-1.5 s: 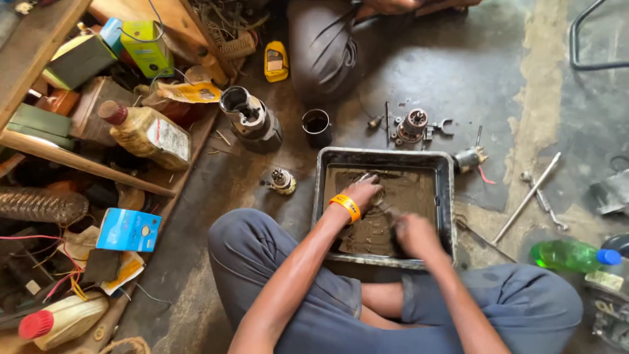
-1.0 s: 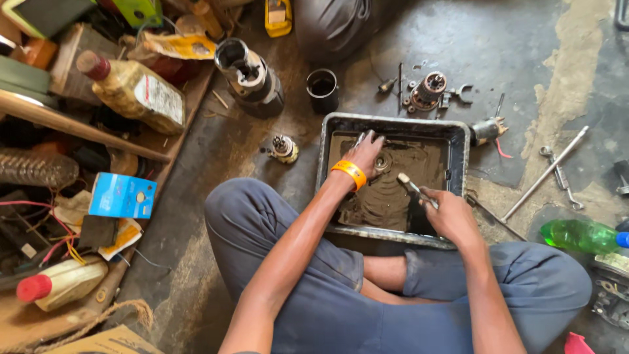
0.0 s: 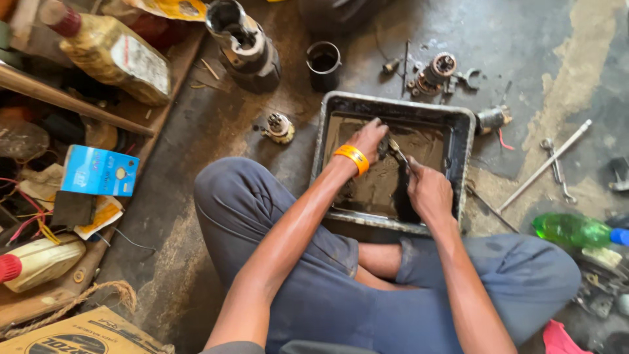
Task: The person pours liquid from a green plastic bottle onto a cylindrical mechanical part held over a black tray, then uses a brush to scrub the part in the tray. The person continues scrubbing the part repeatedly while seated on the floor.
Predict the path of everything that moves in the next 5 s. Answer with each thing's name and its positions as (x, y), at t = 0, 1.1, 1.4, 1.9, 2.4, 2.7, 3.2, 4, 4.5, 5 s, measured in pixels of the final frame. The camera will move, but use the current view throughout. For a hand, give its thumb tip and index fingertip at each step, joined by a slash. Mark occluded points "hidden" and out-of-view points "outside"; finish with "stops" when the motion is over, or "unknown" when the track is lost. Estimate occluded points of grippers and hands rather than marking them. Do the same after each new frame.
small cleaning brush: (402, 157) (404, 166) (400, 170) (401, 171) (403, 161) (403, 164) (409, 170) (405, 158) (399, 179) (402, 170)
left hand: (374, 148)/(385, 130) (385, 159)/(382, 132) (381, 158)/(380, 131) (378, 156)/(384, 130) (377, 152)/(384, 130) (378, 158)/(387, 132) (386, 159)/(382, 125) (375, 160)/(385, 136) (380, 160)/(394, 139) (392, 161)/(389, 140)
right hand: (412, 175)/(408, 167) (416, 181)/(412, 168) (413, 182)/(410, 171) (413, 179)/(408, 169) (417, 177)/(411, 173) (417, 178)/(414, 171) (424, 187)/(420, 169) (415, 177)/(408, 169) (412, 186)/(407, 181) (408, 182)/(405, 174)

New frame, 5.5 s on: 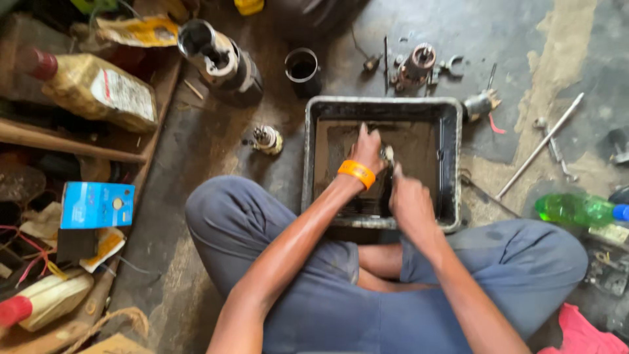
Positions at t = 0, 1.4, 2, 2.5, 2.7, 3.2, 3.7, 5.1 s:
small cleaning brush: (392, 163) (396, 189) (388, 173) (390, 181) (394, 174) (407, 174) (394, 179) (395, 158)
left hand: (387, 160)/(377, 142) (370, 164)/(382, 134) (379, 155)/(380, 132) (375, 157)/(383, 143) (373, 156)/(381, 143) (377, 141)/(376, 131) (381, 155)/(373, 127) (384, 157)/(374, 122)
right hand: (398, 181)/(397, 172) (403, 204)/(404, 196) (396, 183)/(390, 161) (397, 189)/(393, 174) (399, 188)/(397, 175) (413, 188)/(414, 173) (407, 191)/(407, 180) (403, 178)/(401, 161)

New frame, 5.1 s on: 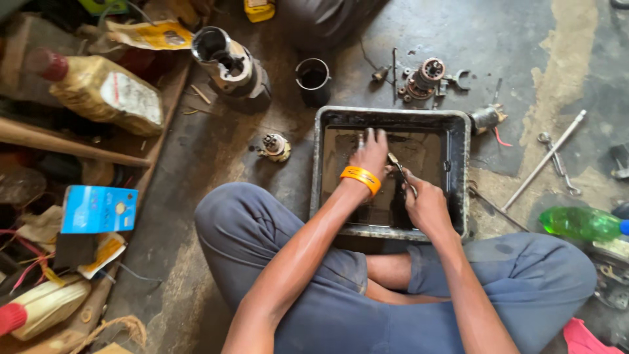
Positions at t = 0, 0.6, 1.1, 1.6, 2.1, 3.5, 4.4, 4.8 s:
small cleaning brush: (401, 170) hidden hidden hidden (411, 203) (390, 164) (397, 175) (405, 200)
small round metal part: (388, 168) hidden hidden hidden hidden (384, 166) (381, 163) (376, 164)
left hand: (389, 168)/(381, 133) (424, 170)/(423, 163) (365, 170)/(374, 161) (362, 169)/(376, 151) (369, 166)/(379, 152) (380, 183)/(375, 157) (378, 171)/(376, 153) (377, 173)/(371, 146)
right hand: (409, 190)/(406, 173) (411, 197)/(409, 189) (409, 177)/(412, 177) (386, 191)/(387, 187) (422, 225)/(423, 214) (400, 190)/(393, 181) (407, 197)/(401, 177) (416, 210)/(410, 197)

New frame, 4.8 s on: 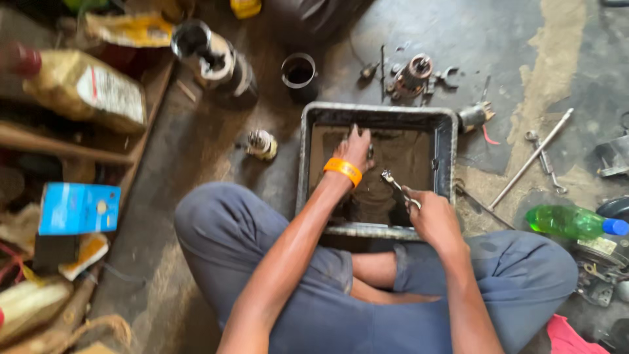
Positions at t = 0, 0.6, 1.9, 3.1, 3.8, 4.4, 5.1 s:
small cleaning brush: (398, 188) (384, 163) (382, 161) (398, 174) (389, 167) (395, 189) (388, 168)
left hand: (371, 161)/(364, 135) (371, 162)/(361, 138) (372, 166)/(366, 144) (366, 161)/(375, 142) (377, 167)/(367, 148) (366, 160)/(383, 138) (379, 166)/(371, 144)
right hand: (409, 197)/(403, 185) (393, 176)/(387, 156) (389, 182)/(384, 174) (407, 193)/(403, 173) (401, 184)/(393, 164) (411, 203)/(407, 187) (397, 191)/(392, 172)

